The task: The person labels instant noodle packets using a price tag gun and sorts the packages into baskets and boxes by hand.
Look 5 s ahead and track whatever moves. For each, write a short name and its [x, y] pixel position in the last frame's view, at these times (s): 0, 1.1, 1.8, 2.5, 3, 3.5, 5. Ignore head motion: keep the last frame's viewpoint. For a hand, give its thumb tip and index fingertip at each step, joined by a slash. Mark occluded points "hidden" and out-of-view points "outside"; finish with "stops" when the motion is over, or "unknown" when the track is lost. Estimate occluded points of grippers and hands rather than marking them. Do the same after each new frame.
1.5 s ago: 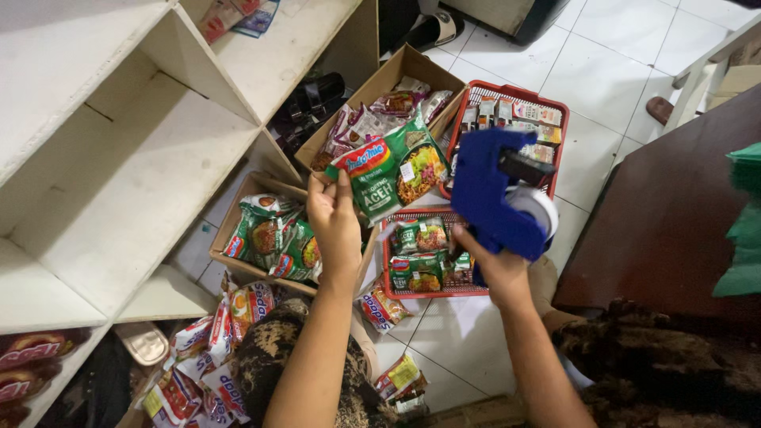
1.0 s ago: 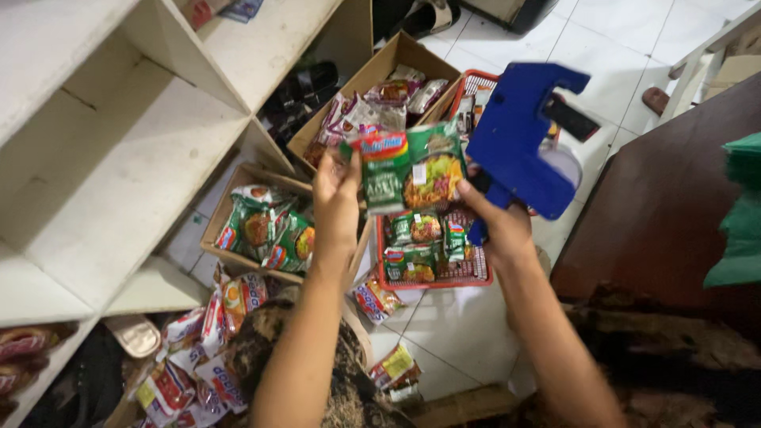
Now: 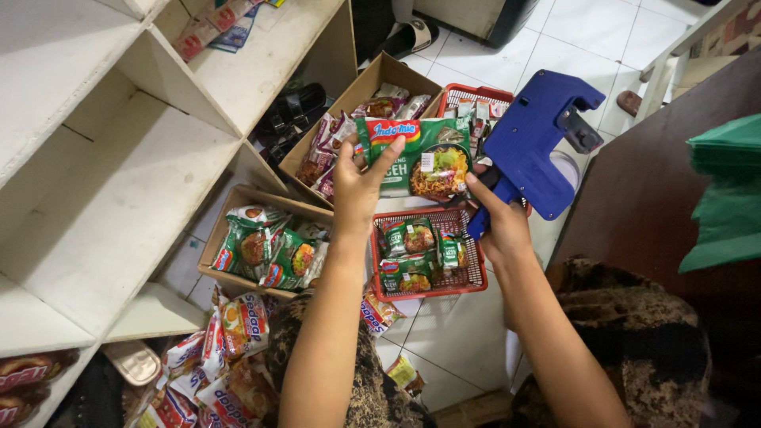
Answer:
blue price tag gun: [533, 145] [492, 187] [444, 192] [378, 203] [482, 147] [475, 151] [469, 178]
green Indomie noodle packet: [416, 157] [420, 215] [399, 232] stops
green Indomie noodle packet: [293, 259] [293, 259] [293, 259] [304, 224] [400, 217] [384, 187] [376, 136]
left hand: [398, 147]/[379, 131] [386, 211]/[389, 213] [299, 226]/[307, 223] [309, 231]/[294, 223] [390, 224]/[377, 195] [357, 175]/[353, 177] [353, 155]/[331, 135]
right hand: [471, 182]/[478, 169] [459, 220]/[469, 211] [422, 223]/[430, 217] [365, 237]/[373, 224] [440, 180]/[439, 174] [431, 201]/[432, 189] [444, 217]/[450, 215]

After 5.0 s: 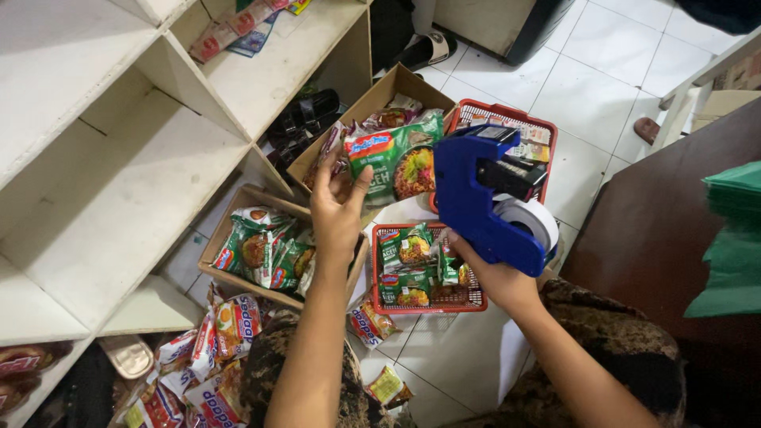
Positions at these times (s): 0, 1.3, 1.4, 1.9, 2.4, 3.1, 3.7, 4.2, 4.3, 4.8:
blue price tag gun: [485, 202] [464, 212] [463, 212] [464, 216] [485, 203] [488, 201] [491, 202] [482, 197] stops
left hand: [367, 171]/[347, 147] [392, 178]/[384, 168] [389, 178]/[381, 165] [364, 166]/[362, 158] [354, 168]/[337, 144] [366, 167]/[353, 149] [366, 167]/[365, 159] stops
right hand: [456, 241]/[462, 239] [447, 245]/[452, 243] [448, 248]/[453, 244] [448, 252]/[456, 236] [457, 238]/[460, 244] [490, 271]/[483, 279] [484, 262]/[482, 279] [485, 258]/[476, 268] [484, 260]/[477, 268] [476, 250]/[481, 270]

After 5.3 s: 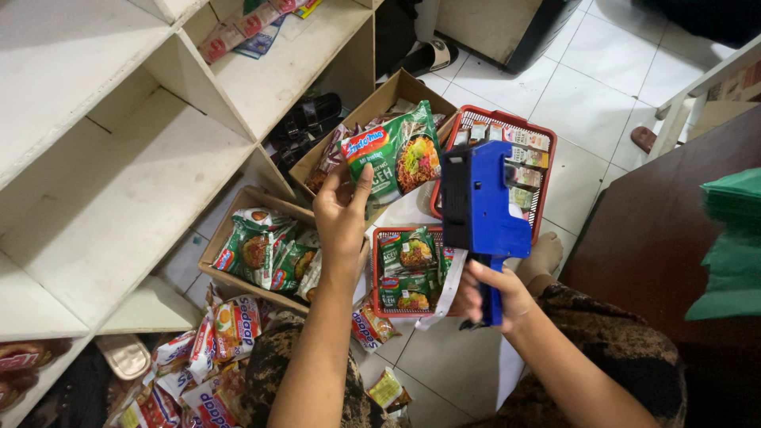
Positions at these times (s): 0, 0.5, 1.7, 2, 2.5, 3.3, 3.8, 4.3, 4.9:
blue price tag gun: [483, 208] [486, 206] [496, 211] [491, 212] [471, 216] [459, 221] [442, 235] [420, 252] [470, 207]
green Indomie noodle packet: [394, 155] [393, 155] [393, 156] [392, 157] [406, 160] [400, 162] [385, 174] [312, 131] [337, 143]
left hand: [369, 168]/[365, 156] [369, 168]/[366, 156] [371, 169]/[367, 156] [372, 169]/[366, 155] [398, 178]/[390, 166] [382, 182]/[380, 174] [360, 190]/[366, 189] [269, 173]/[286, 170] [292, 161]/[308, 180]
right hand: [476, 261]/[476, 278] [474, 259]/[478, 278] [480, 268]/[467, 270] [478, 277]/[466, 285] [448, 257]/[455, 258] [442, 261]/[446, 263] [430, 270]/[437, 273] [426, 289]/[427, 253] [445, 254]/[447, 247]

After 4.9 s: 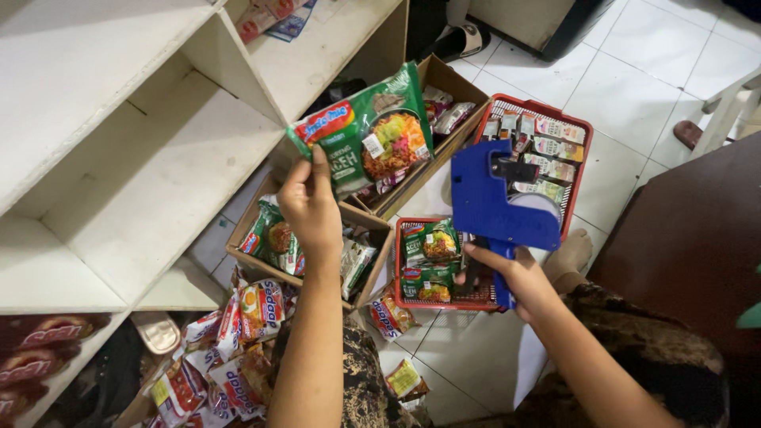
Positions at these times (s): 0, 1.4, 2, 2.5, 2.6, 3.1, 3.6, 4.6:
blue price tag gun: [497, 202] [530, 181] [493, 218] [425, 214] [409, 213] [402, 213] [442, 188] [562, 168]
green Indomie noodle packet: [366, 134] [453, 217] [446, 270] stops
green Indomie noodle packet: [356, 264] [356, 264] [356, 264] [356, 264] [356, 264] [354, 249] [327, 260] [437, 190]
left hand: [318, 152]/[333, 172] [417, 215]/[419, 230] [362, 231]/[363, 223] [302, 248]/[297, 234] [306, 253]/[301, 239] [361, 280]/[340, 252] [325, 252]/[317, 246] [401, 179]/[396, 188]
right hand: [470, 249]/[471, 242] [496, 216]/[502, 208] [474, 248]/[477, 247] [406, 245]/[406, 236] [392, 245]/[393, 238] [384, 241]/[385, 235] [418, 224]/[413, 213] [518, 215]/[515, 207]

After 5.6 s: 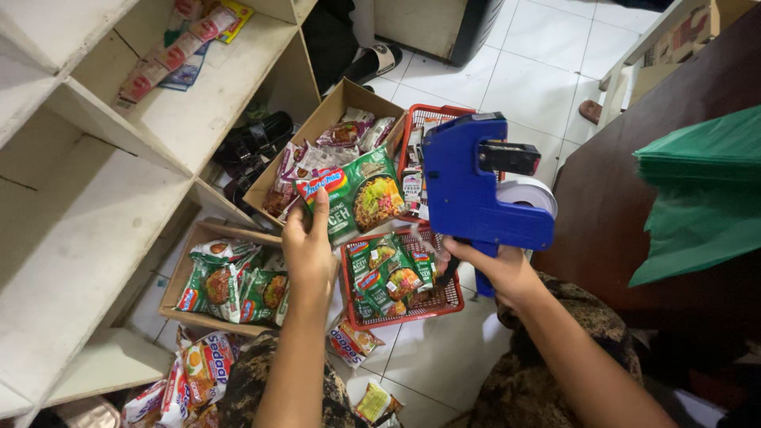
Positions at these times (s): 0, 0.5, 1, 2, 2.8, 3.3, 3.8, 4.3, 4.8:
blue price tag gun: [478, 190] [489, 190] [520, 171] [456, 166] [455, 177] [475, 190] [488, 188] [494, 187] [487, 186]
green Indomie noodle packet: [354, 196] [353, 197] [385, 237] [401, 285] stops
left hand: [317, 193]/[327, 196] [322, 195]/[330, 202] [362, 218]/[354, 219] [379, 218]/[381, 209] [427, 238]/[427, 234] [439, 254]/[438, 242] [450, 257]/[449, 242] [449, 265]/[453, 248] [442, 258]/[445, 256]
right hand: [448, 245]/[446, 241] [483, 245]/[456, 241] [486, 237]/[479, 222] [459, 215]/[444, 215] [451, 239]/[415, 228] [456, 259]/[432, 226] [461, 257]/[435, 219] [472, 259]/[442, 230] [454, 254]/[440, 220]

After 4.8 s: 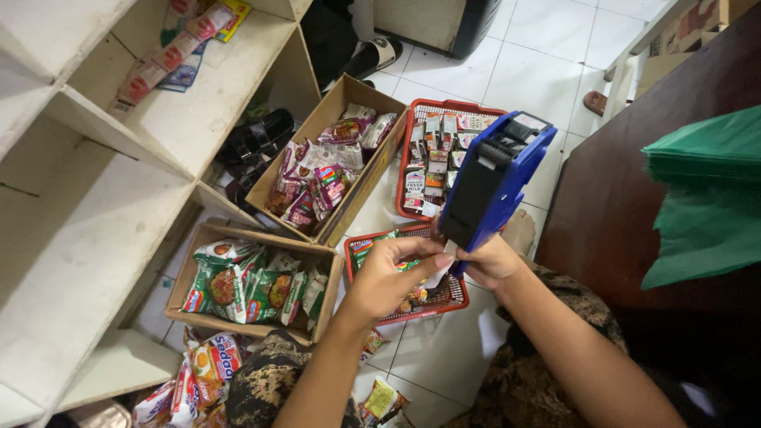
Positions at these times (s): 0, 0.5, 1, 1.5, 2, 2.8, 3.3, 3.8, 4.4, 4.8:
blue price tag gun: [490, 184] [483, 180] [480, 157] [474, 156] [492, 149] [470, 181] [470, 181] [469, 181] [435, 202] [426, 216]
green Indomie noodle packet: [410, 291] [410, 291] [410, 291] [410, 291] [410, 291] [410, 291] [401, 279] [308, 286] [115, 290] [157, 278]
left hand: [445, 262]/[449, 259] [441, 256]/[442, 249] [428, 248]/[427, 241] [426, 255]/[429, 249] [395, 234]/[414, 250] [379, 253]/[372, 254] [399, 285]/[372, 275] [339, 232]/[316, 211] [312, 191]/[303, 173] [325, 190]/[316, 177]
right hand: [457, 256]/[442, 221] [452, 238]/[436, 220] [455, 216]/[438, 194] [452, 216]/[444, 205] [475, 201]/[451, 185] [455, 235]/[453, 229] [461, 239]/[459, 234] [455, 249]/[452, 232] [422, 255]/[429, 240] [416, 257]/[423, 259]

